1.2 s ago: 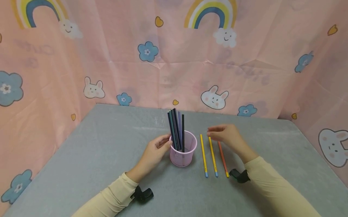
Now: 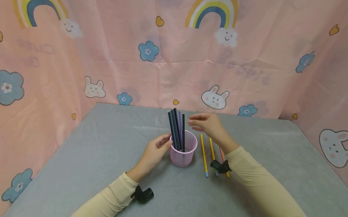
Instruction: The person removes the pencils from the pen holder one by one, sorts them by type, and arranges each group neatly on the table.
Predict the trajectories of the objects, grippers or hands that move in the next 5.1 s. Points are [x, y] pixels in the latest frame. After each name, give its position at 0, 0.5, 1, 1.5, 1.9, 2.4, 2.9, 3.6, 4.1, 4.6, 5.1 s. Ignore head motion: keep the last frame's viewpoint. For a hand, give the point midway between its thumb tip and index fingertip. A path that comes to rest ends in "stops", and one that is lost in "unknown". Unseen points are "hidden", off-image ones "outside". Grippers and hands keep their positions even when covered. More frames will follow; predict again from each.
black pencil with gold ferrule: [184, 137] [184, 137] [183, 137] [183, 136] [185, 134] [190, 128] [193, 124] [199, 122] [206, 123] [215, 128] [222, 134]
right hand: [194, 119] [191, 118] [188, 118] [188, 118] [190, 116] [196, 108] [201, 103] [209, 99] [214, 102] [222, 107] [227, 112]

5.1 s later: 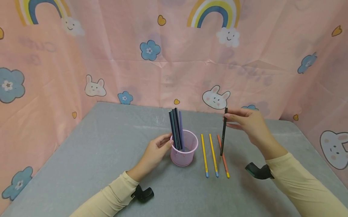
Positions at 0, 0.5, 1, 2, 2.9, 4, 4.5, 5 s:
black pencil with gold ferrule: [223, 134] [231, 138] [235, 142] [235, 151] [232, 154] stops
right hand: [229, 113] [235, 116] [238, 119] [235, 129] [232, 135] [231, 138] [227, 128] [215, 124]

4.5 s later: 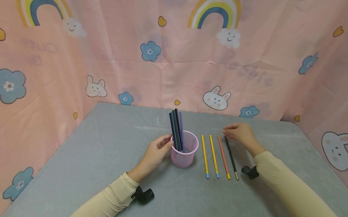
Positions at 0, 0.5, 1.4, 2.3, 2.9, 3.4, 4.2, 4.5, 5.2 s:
purple pencil: [182, 134] [182, 134] [182, 134] [182, 134] [183, 134] [186, 131] [192, 126] [195, 123] [203, 121]
right hand: [227, 129] [216, 125] [196, 120] [185, 120] [186, 122] [190, 119] [197, 112] [201, 109] [210, 106]

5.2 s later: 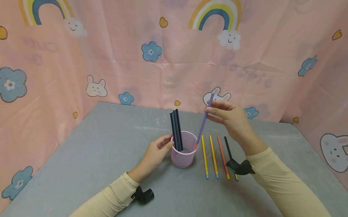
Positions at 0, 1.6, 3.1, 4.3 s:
purple pencil: [204, 121] [234, 139] [243, 152] [240, 157]
right hand: [210, 107] [238, 123] [243, 135] [240, 143]

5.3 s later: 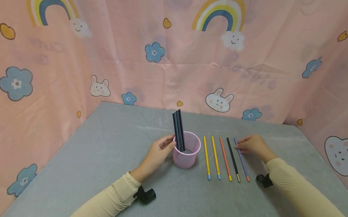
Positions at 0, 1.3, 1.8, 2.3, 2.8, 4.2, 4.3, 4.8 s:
right hand: [241, 146] [222, 135] [210, 137] [203, 138] stops

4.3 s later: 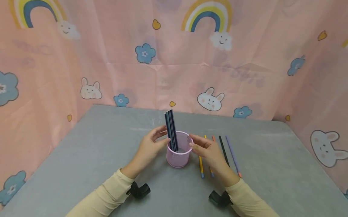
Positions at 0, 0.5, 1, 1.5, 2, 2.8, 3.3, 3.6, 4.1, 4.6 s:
dark striped pencil with silver ferrule: [169, 134] [169, 134] [169, 134] [168, 133] [170, 128] [162, 116] [155, 122] [154, 134] [153, 147] [153, 148]
left hand: [174, 132] [174, 125] [175, 123] [173, 123] [175, 116] [167, 101] [161, 107] [161, 117] [161, 129] [161, 132]

